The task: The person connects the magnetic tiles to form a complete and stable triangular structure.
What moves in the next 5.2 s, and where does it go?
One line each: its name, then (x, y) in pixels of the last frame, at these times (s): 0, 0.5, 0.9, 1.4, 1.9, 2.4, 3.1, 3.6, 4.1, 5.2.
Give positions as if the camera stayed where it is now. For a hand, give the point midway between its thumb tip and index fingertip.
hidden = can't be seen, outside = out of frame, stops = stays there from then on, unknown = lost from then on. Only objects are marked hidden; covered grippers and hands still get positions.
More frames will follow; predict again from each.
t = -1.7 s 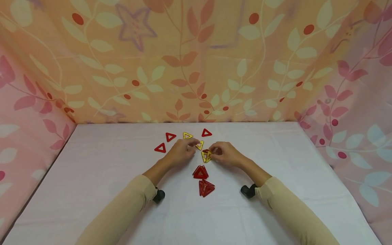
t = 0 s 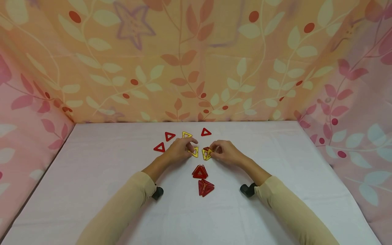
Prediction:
red and yellow magnetic tile assembly: (207, 154) (207, 153) (205, 154) (205, 154) (204, 154) (204, 155) (204, 155) (203, 156) (202, 156) (199, 159)
right hand: (209, 154) (209, 153) (207, 154) (207, 154) (206, 154) (206, 155) (205, 155) (204, 156) (203, 156) (202, 158)

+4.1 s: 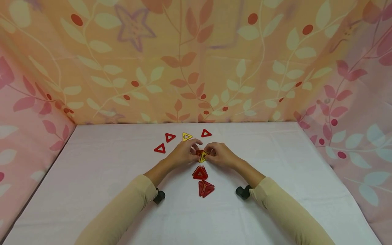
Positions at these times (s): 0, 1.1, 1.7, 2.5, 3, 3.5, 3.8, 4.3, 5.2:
red triangular tile: (206, 133) (206, 133) (206, 133) (206, 133) (205, 135) (203, 137) (202, 138) (201, 139) (199, 140)
left hand: (200, 152) (197, 155) (186, 140) (185, 134) (186, 134) (187, 136) (187, 136) (188, 136) (191, 138)
right hand: (203, 157) (202, 159) (207, 146) (207, 134) (204, 134) (202, 137) (201, 138) stops

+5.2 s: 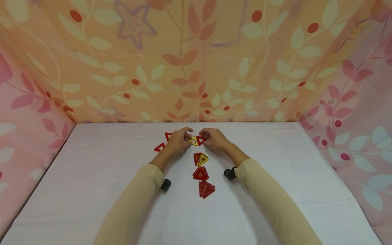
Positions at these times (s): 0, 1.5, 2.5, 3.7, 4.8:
red triangular tile: (168, 136) (168, 136) (168, 136) (170, 136) (182, 137)
left hand: (192, 138) (193, 140) (193, 140) (166, 132) (179, 133)

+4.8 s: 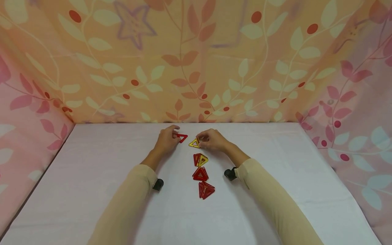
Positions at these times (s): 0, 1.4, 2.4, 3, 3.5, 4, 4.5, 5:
red triangular tile: (182, 137) (190, 140) (190, 139) (192, 139) (194, 140) (195, 141) stops
left hand: (179, 134) (187, 135) (188, 133) (189, 137) (191, 140) stops

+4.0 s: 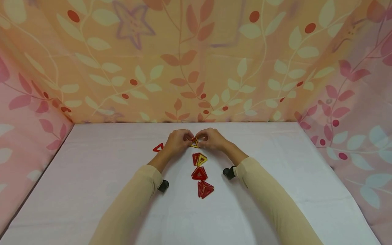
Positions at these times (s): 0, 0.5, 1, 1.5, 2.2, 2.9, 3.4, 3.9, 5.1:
red triangular tile: (159, 148) (159, 148) (159, 148) (159, 148) (159, 148) (161, 148) (167, 146) (175, 145) (184, 144)
left hand: (192, 141) (191, 141) (191, 139) (191, 139) (163, 138) (158, 145) (165, 144) (174, 143) (183, 143)

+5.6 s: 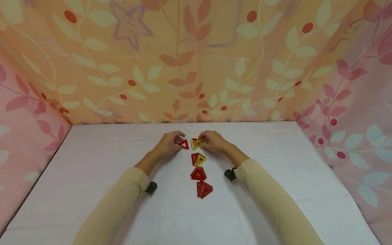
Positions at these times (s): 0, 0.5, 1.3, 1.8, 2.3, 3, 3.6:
left hand: (183, 143) (185, 143) (187, 142) (187, 140) (189, 138) (191, 137) (194, 138)

